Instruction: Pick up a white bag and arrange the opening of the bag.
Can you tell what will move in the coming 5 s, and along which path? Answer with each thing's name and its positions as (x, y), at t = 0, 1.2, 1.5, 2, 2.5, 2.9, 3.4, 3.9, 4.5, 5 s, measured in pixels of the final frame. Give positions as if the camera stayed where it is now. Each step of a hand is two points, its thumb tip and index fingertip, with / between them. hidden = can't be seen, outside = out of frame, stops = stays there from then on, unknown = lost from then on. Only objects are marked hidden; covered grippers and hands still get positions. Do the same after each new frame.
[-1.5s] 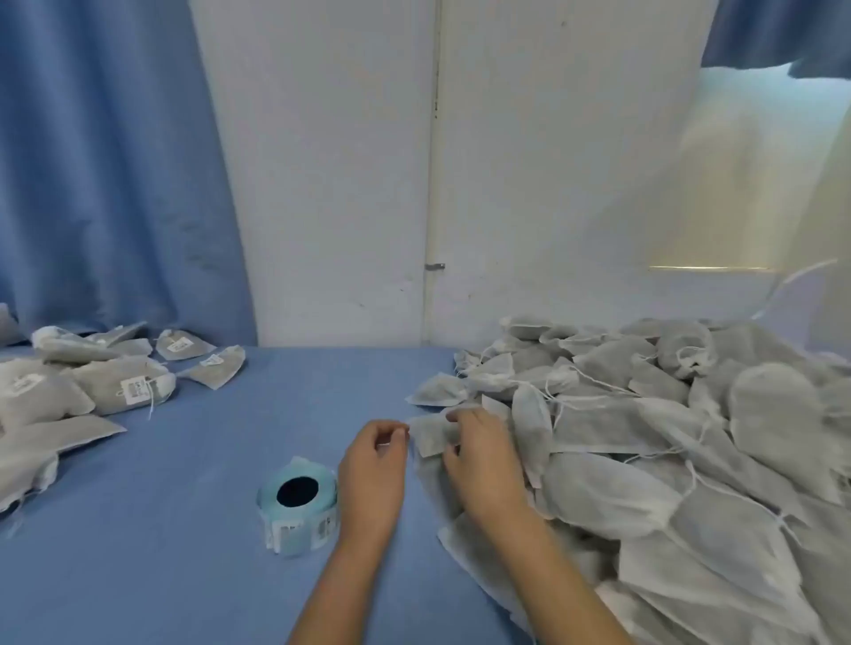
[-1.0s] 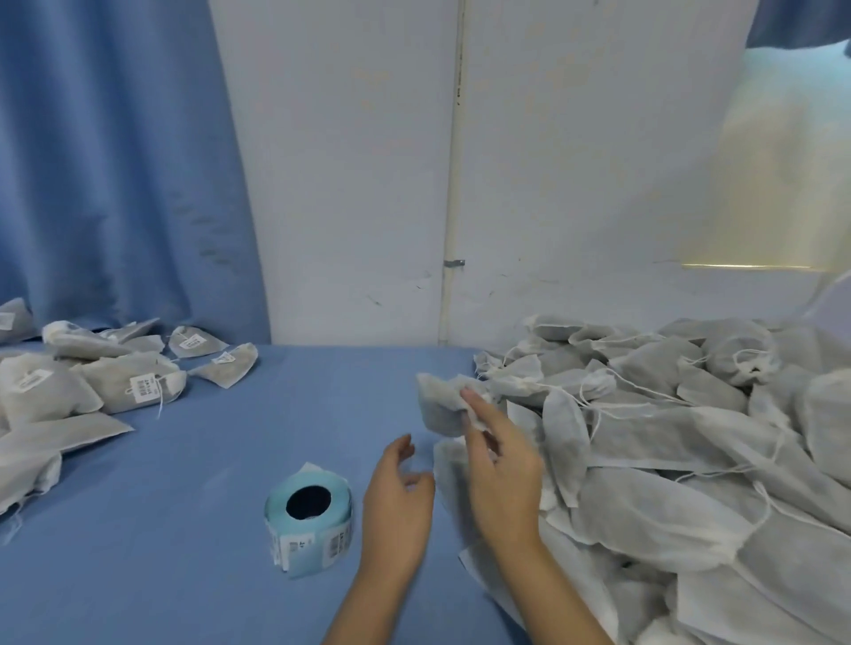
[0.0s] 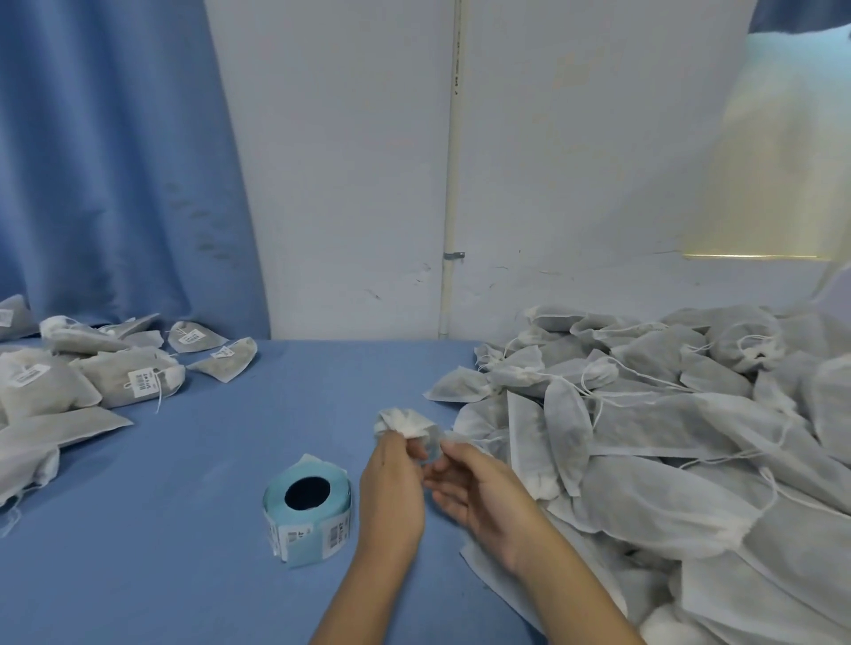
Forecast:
white drawstring bag: (410, 430) (441, 426) (440, 422) (422, 430) (400, 459) (396, 455) (395, 450) (395, 450) (395, 453) (423, 458)
left hand: (395, 437)/(422, 457) (433, 452)/(437, 468) (445, 436)/(444, 448) (434, 450)/(452, 455) (414, 463)/(429, 479) (422, 467)/(436, 471) (428, 465)/(442, 474) (437, 466)/(451, 474) (429, 472)/(444, 477) (414, 472)/(416, 454)
right hand: (436, 446)/(432, 465) (455, 437)/(446, 442) (457, 439)/(451, 452) (458, 442)/(441, 417) (442, 461)/(437, 457) (431, 478)/(436, 484) (445, 459)/(442, 475) (463, 444)/(457, 451) (465, 444)/(461, 452) (463, 454)/(469, 456)

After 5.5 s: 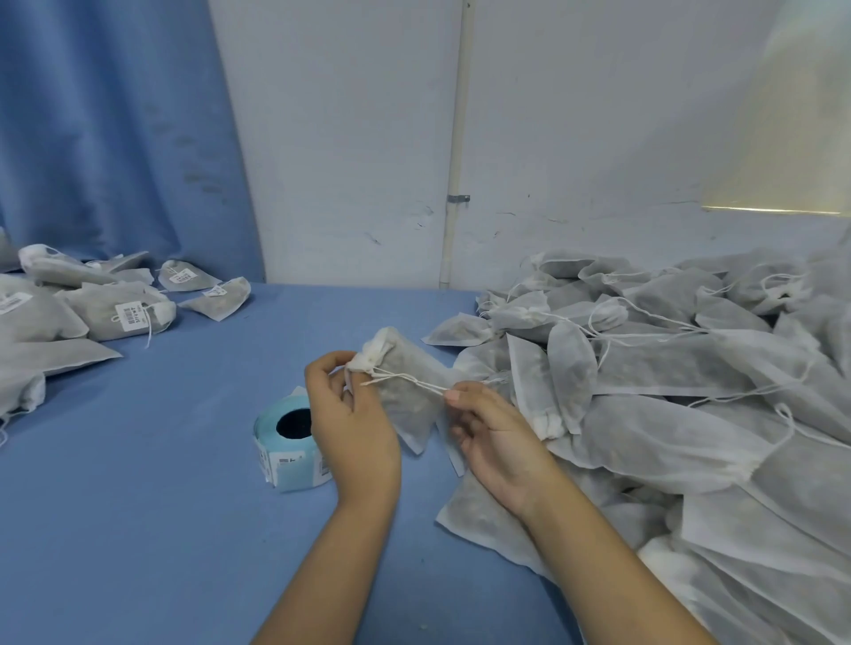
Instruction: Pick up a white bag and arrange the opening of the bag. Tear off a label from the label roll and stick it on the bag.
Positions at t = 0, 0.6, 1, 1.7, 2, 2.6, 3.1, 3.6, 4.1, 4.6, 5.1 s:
white drawstring bag: (403, 386) (394, 363) (362, 344) (320, 339) (311, 386) (331, 416) (328, 417) (387, 425) (370, 393) (268, 386) (276, 390)
blue label roll: (289, 442) (289, 442) (289, 442) (366, 398) (364, 387) (372, 388) (372, 392) (368, 377) (364, 334) (353, 355) (336, 380)
left hand: (352, 364)/(355, 357) (414, 357)/(389, 349) (356, 324)/(355, 315) (315, 327)/(316, 311) (305, 379)/(310, 367) (321, 407)/(320, 398) (315, 406)/(313, 407) (370, 406)/(380, 425) (364, 391)/(374, 361) (267, 377)/(273, 364) (271, 383)/(277, 369)
right hand: (438, 399)/(450, 392) (423, 391)/(428, 393) (385, 427)/(381, 394) (356, 416)/(352, 372) (358, 413)/(362, 386) (381, 378)/(394, 388) (396, 360)/(399, 377) (424, 371)/(416, 381) (400, 347)/(382, 369) (359, 375)/(357, 347) (360, 389)/(339, 351)

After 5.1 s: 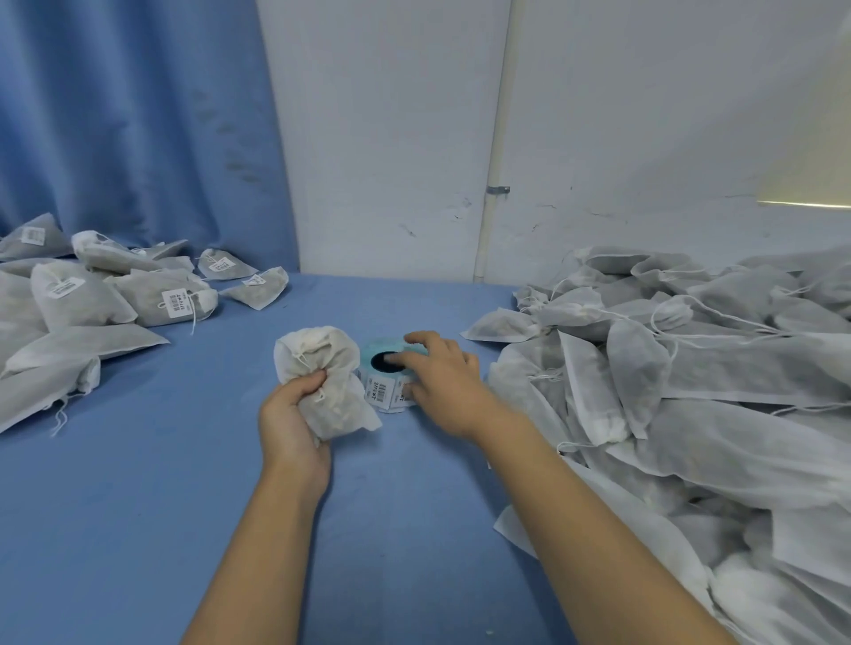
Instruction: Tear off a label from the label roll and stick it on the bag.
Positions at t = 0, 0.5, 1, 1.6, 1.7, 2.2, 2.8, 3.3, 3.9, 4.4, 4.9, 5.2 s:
white drawstring bag: (327, 382) (368, 409) (422, 425) (413, 425) (414, 425) (409, 402) (429, 388) (433, 386) (473, 354) (468, 367) (88, 291) (88, 291)
blue label roll: (388, 374) (406, 368) (413, 366) (417, 365) (419, 365) (422, 372) (426, 382) stops
white barcode label: hidden (422, 390) (456, 378) (471, 368) (474, 367) (488, 358) (463, 407) (447, 418) (474, 380) (468, 377) hidden hidden
left hand: (322, 375)/(330, 360) (357, 409)/(384, 357) (407, 412)/(434, 401) (401, 427)/(429, 395) (402, 427)/(428, 393) (399, 401)/(400, 333) (432, 387)/(433, 366) (438, 388)/(445, 372) (466, 375)/(468, 364) (454, 375)/(465, 382) (370, 326)/(370, 319) (440, 369)/(460, 363)
right hand: (405, 383)/(385, 344) (438, 399)/(433, 366) (471, 377)/(496, 342) (437, 384)/(432, 360) (443, 379)/(438, 364) (502, 371)/(499, 360) (475, 404)/(483, 351) (433, 409)/(465, 350) (461, 370)/(471, 369) (474, 363)/(472, 373) (463, 385)/(465, 380) (474, 411)/(501, 382)

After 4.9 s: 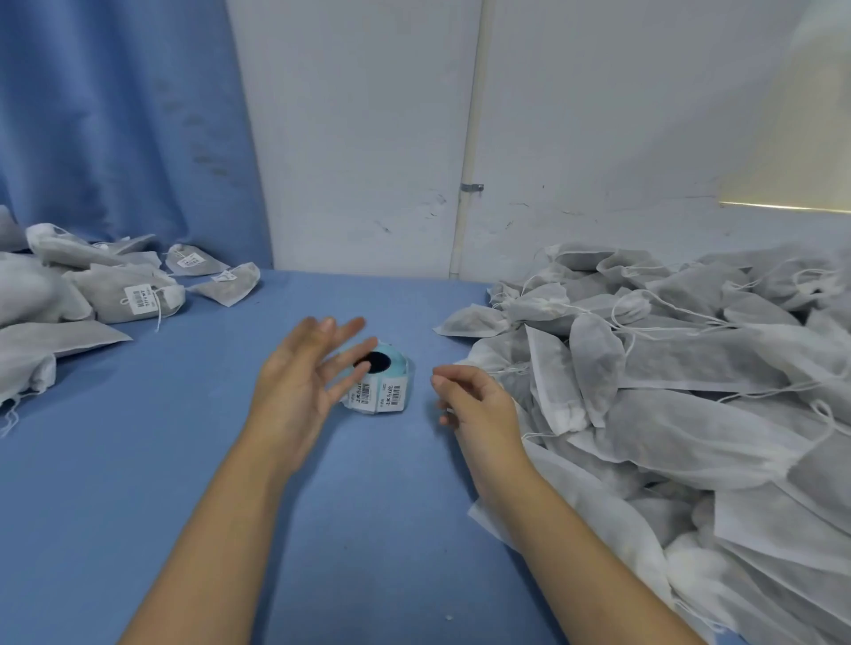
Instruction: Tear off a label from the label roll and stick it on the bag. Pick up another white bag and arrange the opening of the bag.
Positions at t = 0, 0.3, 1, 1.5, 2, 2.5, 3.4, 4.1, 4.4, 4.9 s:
white drawstring bag: (505, 386) (477, 385) (464, 368) (458, 364) (468, 381) (465, 373) (491, 368) (496, 369) (487, 371) (462, 361)
left hand: (336, 320)/(337, 313) (407, 362)/(426, 356) (437, 371)/(421, 336) (436, 383)/(437, 353) (399, 393)/(405, 379) (438, 389)/(450, 392) (460, 414)/(466, 395) (448, 415)/(445, 431) (432, 422)/(435, 424) (444, 403)/(450, 397)
right hand: (431, 378)/(432, 373) (443, 404)/(470, 376) (481, 364)/(474, 349) (465, 366)/(472, 349) (477, 386)/(482, 374) (471, 371)/(484, 370) (480, 382)/(473, 376) (489, 379)/(480, 374) (477, 381)/(472, 401) (470, 412)/(456, 375)

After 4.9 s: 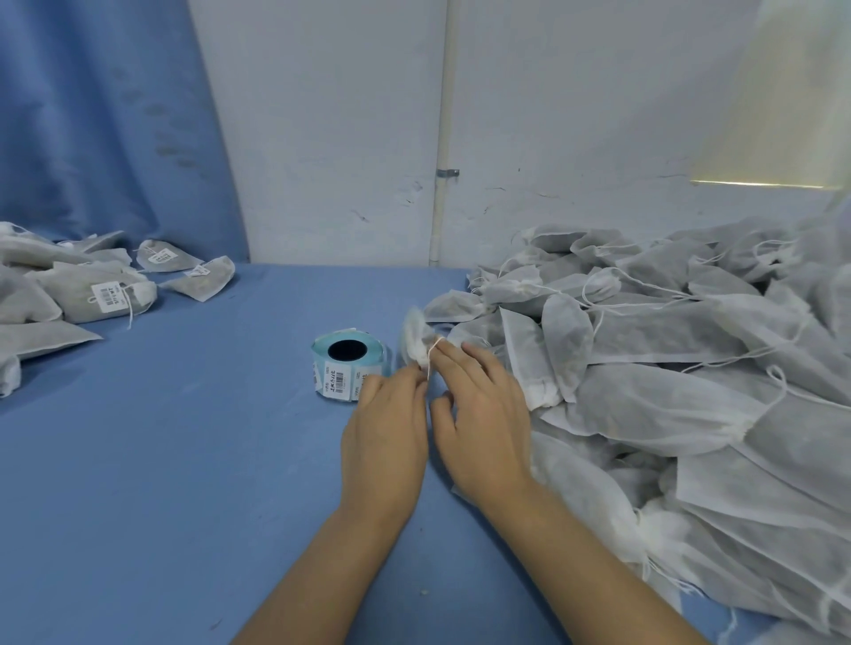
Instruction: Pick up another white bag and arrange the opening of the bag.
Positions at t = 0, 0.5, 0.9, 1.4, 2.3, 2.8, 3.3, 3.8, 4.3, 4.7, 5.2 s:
white drawstring bag: (422, 340) (424, 355) (423, 365) (435, 377) (440, 359) (438, 356) (438, 356) (435, 365) (445, 361) (414, 346) (407, 346)
left hand: (417, 387)/(424, 381) (432, 389)/(446, 392) (436, 394)/(447, 405) (399, 372)/(410, 381) (426, 381)/(439, 385) (424, 384)/(435, 394) (429, 383)/(435, 391) (426, 416)/(457, 375) (426, 377)/(435, 356) (362, 335)/(368, 301) (410, 363)/(363, 308)
right hand: (444, 395)/(430, 359) (447, 375)/(439, 358) (453, 372)/(444, 355) (425, 382)/(419, 382) (445, 373)/(442, 386) (443, 374)/(443, 374) (447, 370)/(449, 380) (458, 361)/(458, 371) (481, 378)/(480, 372) (449, 349)/(458, 345) (423, 357)/(436, 354)

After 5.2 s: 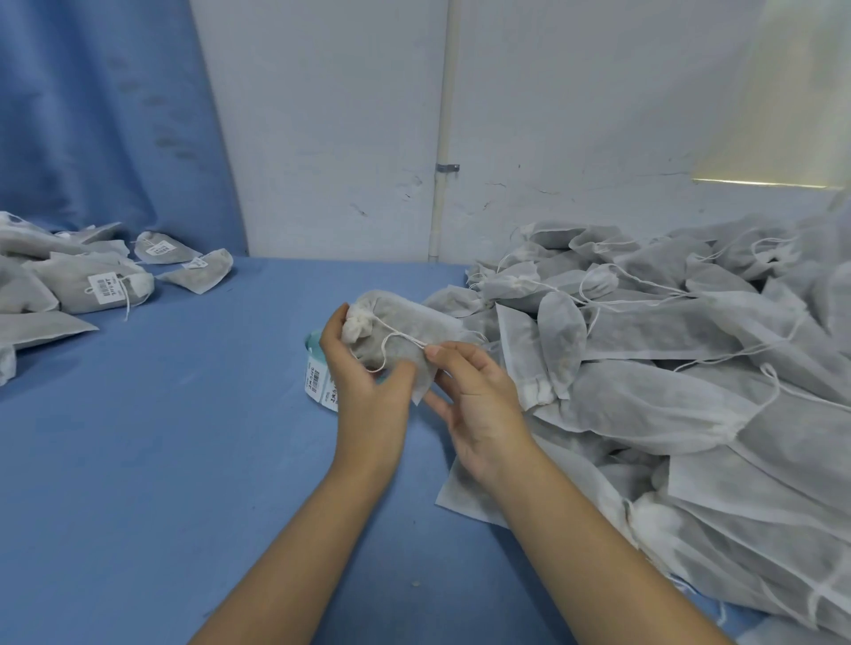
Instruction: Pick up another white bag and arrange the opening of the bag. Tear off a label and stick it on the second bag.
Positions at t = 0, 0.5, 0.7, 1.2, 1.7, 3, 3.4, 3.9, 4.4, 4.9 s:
blue label roll: (318, 364) (318, 364) (318, 364) (318, 364) hidden (352, 351) (348, 350) (354, 351) (353, 351) hidden
white drawstring bag: (403, 339) (395, 340) (389, 337) (389, 335) (393, 344) (359, 424) (368, 424) (373, 432) (375, 431) (365, 359)
white barcode label: hidden hidden hidden hidden hidden (401, 376) (392, 368) (407, 364) (421, 360) (436, 356)
left hand: (405, 356)/(359, 301) (388, 332)/(345, 307) (395, 333)/(347, 296) (402, 334)/(362, 291) (384, 336)/(337, 315) (341, 380)/(374, 383) (348, 388)/(380, 377) (368, 393)/(396, 381) (363, 395)/(395, 379) (357, 360)/(344, 310)
right hand: (419, 351)/(431, 348) (415, 354)/(424, 355) (423, 349)/(422, 354) (414, 356)/(408, 364) (418, 351)/(412, 350) (438, 374)/(436, 366) (442, 361)/(452, 337) (398, 388)/(395, 358) (427, 365)/(421, 366) (454, 353)/(453, 348)

